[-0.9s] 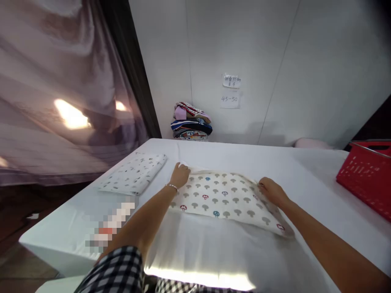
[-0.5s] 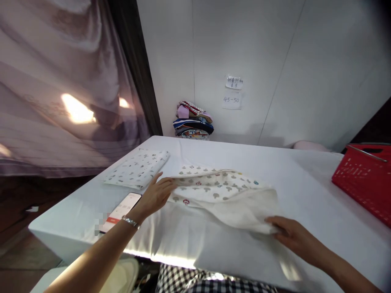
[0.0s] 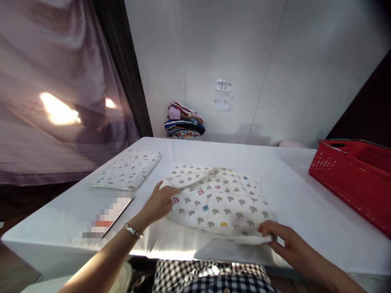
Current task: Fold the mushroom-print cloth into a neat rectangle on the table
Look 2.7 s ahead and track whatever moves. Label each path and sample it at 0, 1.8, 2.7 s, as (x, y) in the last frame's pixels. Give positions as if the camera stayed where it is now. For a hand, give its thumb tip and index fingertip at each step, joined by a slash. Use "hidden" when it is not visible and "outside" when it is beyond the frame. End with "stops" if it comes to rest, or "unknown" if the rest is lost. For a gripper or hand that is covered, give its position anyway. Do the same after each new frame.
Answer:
white mushroom-print cloth: (217, 203) (228, 176) (230, 178)
right hand: (269, 238)/(263, 238) (298, 201)/(294, 197) (252, 221)/(245, 216)

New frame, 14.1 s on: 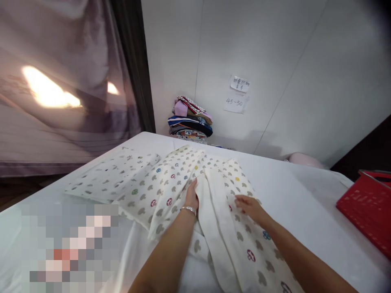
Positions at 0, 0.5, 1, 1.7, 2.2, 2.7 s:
white mushroom-print cloth: (205, 208) (197, 202) (196, 198) (194, 195) stops
right hand: (236, 202)/(234, 198) (229, 167)/(229, 167) (209, 183)/(207, 185) (211, 184)/(209, 179) (212, 185)/(211, 187) (219, 188)/(216, 186)

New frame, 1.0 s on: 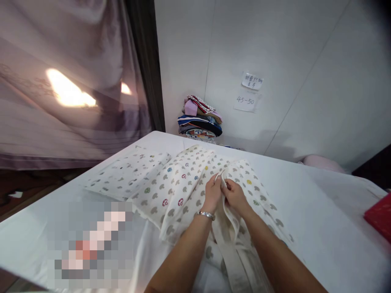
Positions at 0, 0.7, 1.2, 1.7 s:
left hand: (220, 176)/(224, 174) (225, 176)/(226, 172) (219, 172)/(227, 169) (230, 177)/(228, 171)
right hand: (221, 185)/(219, 187) (224, 186)/(221, 180) (225, 187)/(224, 189) (232, 190)/(229, 188)

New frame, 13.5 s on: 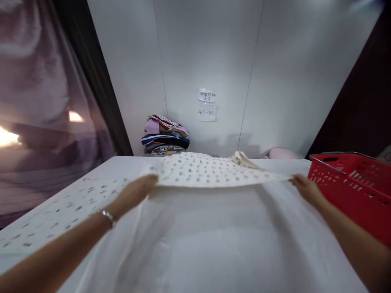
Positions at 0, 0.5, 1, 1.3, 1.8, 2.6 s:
white mushroom-print cloth: (211, 171) (209, 194) (207, 210) (205, 210) (206, 205) (199, 198)
left hand: (154, 183)/(157, 181) (139, 234)/(141, 229) (120, 275)/(131, 261) (153, 255)/(154, 246) (254, 239)/(256, 227) (253, 245)/(254, 241)
right hand: (292, 178)/(292, 180) (301, 235)/(296, 230) (318, 269)/(308, 255) (321, 272)/(308, 257) (288, 202)/(282, 202) (261, 166)/(263, 168)

